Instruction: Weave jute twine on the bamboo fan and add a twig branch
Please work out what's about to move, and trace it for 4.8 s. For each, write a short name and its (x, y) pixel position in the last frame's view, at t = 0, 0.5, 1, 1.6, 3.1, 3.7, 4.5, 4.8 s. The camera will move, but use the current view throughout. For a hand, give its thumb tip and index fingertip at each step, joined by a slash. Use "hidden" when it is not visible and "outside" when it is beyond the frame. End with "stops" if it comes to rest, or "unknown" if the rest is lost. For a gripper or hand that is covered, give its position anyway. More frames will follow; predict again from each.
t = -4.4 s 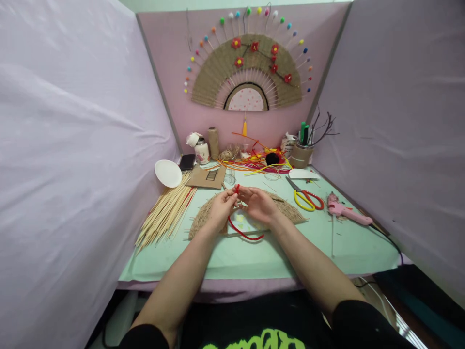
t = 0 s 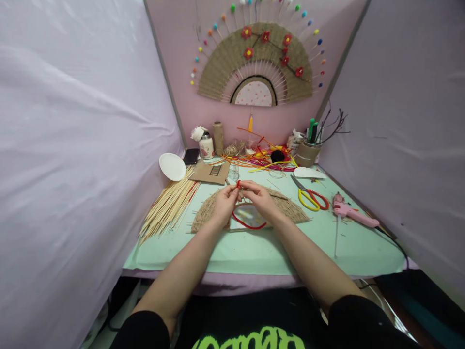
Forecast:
red pipe cleaner: (235, 217) (237, 220) (234, 219) (231, 222) (243, 225) (235, 227) (239, 227) (247, 226)
left hand: (240, 188)/(241, 191) (239, 191)/(242, 195) (234, 187)/(238, 195) (235, 187)/(232, 194) (248, 196)/(252, 207) (248, 196)/(250, 206) (247, 194)/(252, 201) (250, 195)/(248, 200)
right hand: (243, 192)/(236, 185) (235, 197)/(231, 184) (237, 194)/(231, 185) (247, 190)/(233, 185) (249, 196)/(248, 195) stops

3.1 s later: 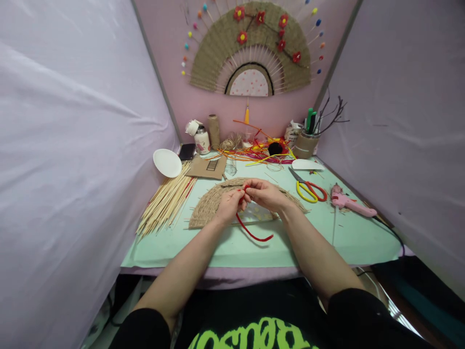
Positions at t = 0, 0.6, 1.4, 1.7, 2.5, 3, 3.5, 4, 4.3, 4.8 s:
red pipe cleaner: (240, 220) (232, 222) (236, 222) (244, 221) (243, 223) (246, 224) (247, 207) (248, 201) (246, 199) (241, 199)
left hand: (245, 191)/(249, 202) (245, 191)/(247, 200) (243, 188)/(249, 196) (247, 189)/(245, 194) (251, 194)/(248, 197) (250, 193)/(246, 195) (240, 187)/(237, 188) stops
right hand: (246, 191)/(245, 190) (247, 190)/(245, 187) (242, 186)/(245, 193) (243, 189)/(246, 191) (248, 185)/(243, 188) (248, 184)/(244, 188) (239, 197)/(241, 197) (242, 190)/(240, 192) (241, 186)/(237, 184) (238, 187)/(234, 184)

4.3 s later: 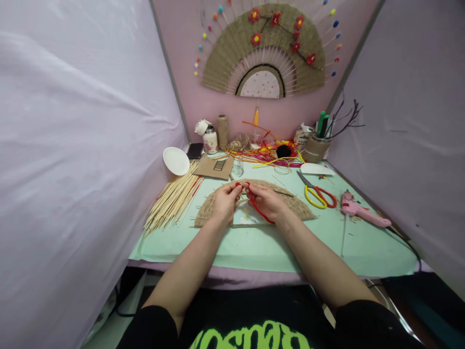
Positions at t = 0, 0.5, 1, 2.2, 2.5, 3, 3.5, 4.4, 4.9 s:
red pipe cleaner: (253, 201) (248, 200) (241, 186) (243, 204) (244, 197) (249, 194) (243, 204) (245, 196) (243, 204)
left hand: (244, 185)/(243, 186) (246, 187)/(244, 187) (246, 188)/(243, 188) (249, 188)/(246, 189) (249, 187)/(246, 189) (254, 194)/(251, 192) (252, 191)/(251, 190) (252, 192)/(248, 193) (251, 191)/(251, 192)
right hand: (249, 187)/(244, 184) (246, 188)/(242, 185) (246, 192)/(238, 185) (249, 189)/(247, 189) (250, 188)/(250, 191) (254, 190)/(254, 194) (252, 189)/(248, 187) (250, 187)/(252, 193) (252, 191)/(248, 187)

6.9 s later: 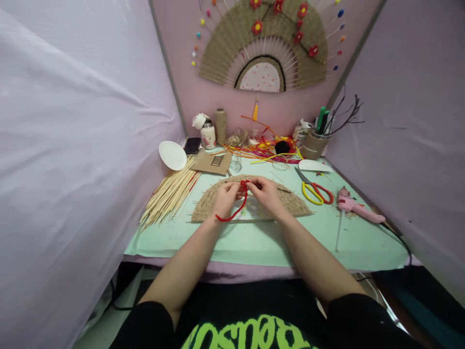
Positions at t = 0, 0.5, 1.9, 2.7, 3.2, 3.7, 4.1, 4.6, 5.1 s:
red pipe cleaner: (246, 196) (243, 194) (245, 192) (240, 179) (245, 188) (247, 191) stops
left hand: (244, 184)/(245, 187) (242, 182)/(240, 182) (242, 181)/(241, 179) (242, 181)/(240, 179) (244, 183)/(242, 181) (248, 187)/(245, 185) stops
right hand: (247, 183)/(246, 186) (243, 185)/(242, 190) (246, 182)/(241, 177) (245, 186)/(237, 179) (249, 180)/(246, 179) (247, 182)/(249, 189) (250, 185)/(252, 192) (250, 180)/(245, 180) (247, 184)/(248, 187)

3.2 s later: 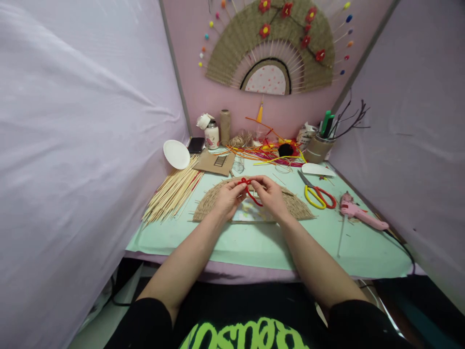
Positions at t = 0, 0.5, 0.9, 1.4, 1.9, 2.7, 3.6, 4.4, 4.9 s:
right hand: (252, 181)/(249, 180) (251, 183)/(252, 191) (253, 186)/(255, 193) (254, 182)/(248, 181) (250, 185)/(251, 188) (251, 183)/(250, 188) (249, 185)/(249, 187) (246, 186)/(246, 195) (246, 191)/(248, 196)

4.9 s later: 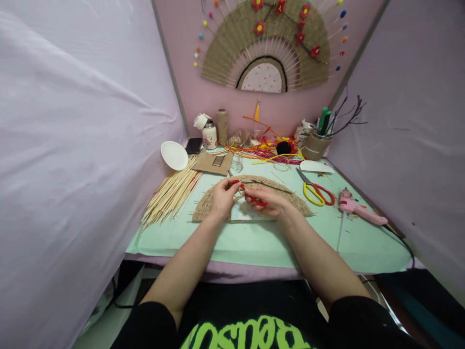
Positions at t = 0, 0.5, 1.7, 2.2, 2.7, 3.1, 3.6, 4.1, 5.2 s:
red pipe cleaner: (246, 194) (246, 189) (249, 194) (248, 190) (247, 189) (246, 188) (245, 186) (244, 184) (247, 191)
left hand: (241, 183)/(239, 182) (242, 182)/(239, 182) (249, 190)/(248, 188) (241, 181)/(240, 179) (241, 180)/(241, 180) (243, 180)/(244, 180) (245, 183)/(245, 181) (246, 184)/(245, 182) (250, 189)/(249, 188)
right hand: (244, 190)/(246, 195) (246, 184)/(247, 187) (246, 186)/(247, 189) (247, 184)/(245, 189) (246, 185)/(244, 184) stops

